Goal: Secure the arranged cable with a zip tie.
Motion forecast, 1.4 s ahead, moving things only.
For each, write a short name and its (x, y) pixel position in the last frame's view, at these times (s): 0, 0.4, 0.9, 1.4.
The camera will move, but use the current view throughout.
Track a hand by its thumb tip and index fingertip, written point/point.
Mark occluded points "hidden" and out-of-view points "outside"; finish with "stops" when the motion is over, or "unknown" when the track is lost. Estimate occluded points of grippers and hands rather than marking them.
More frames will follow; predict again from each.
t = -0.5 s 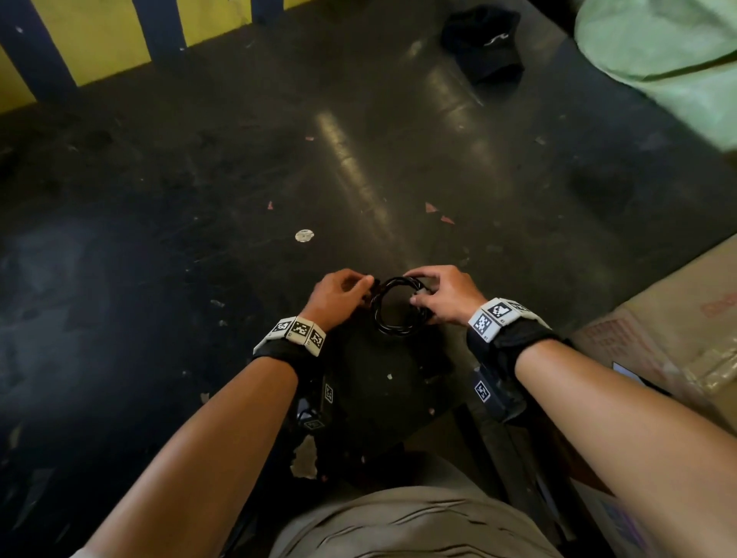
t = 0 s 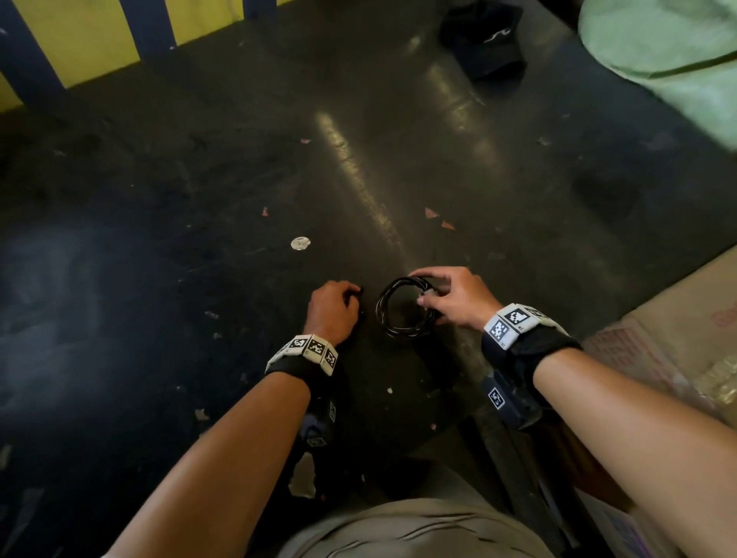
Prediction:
coiled black cable: (405, 306) (371, 313) (361, 321) (351, 325)
black cable tie: (358, 297) (341, 323) (339, 327) (331, 332)
left hand: (355, 296)/(358, 287) (341, 321)/(340, 315) (326, 322)/(335, 320) (317, 340)/(324, 321)
right hand: (417, 302)/(408, 275) (386, 305)/(368, 278) (370, 309)/(353, 288) (358, 314)/(343, 295)

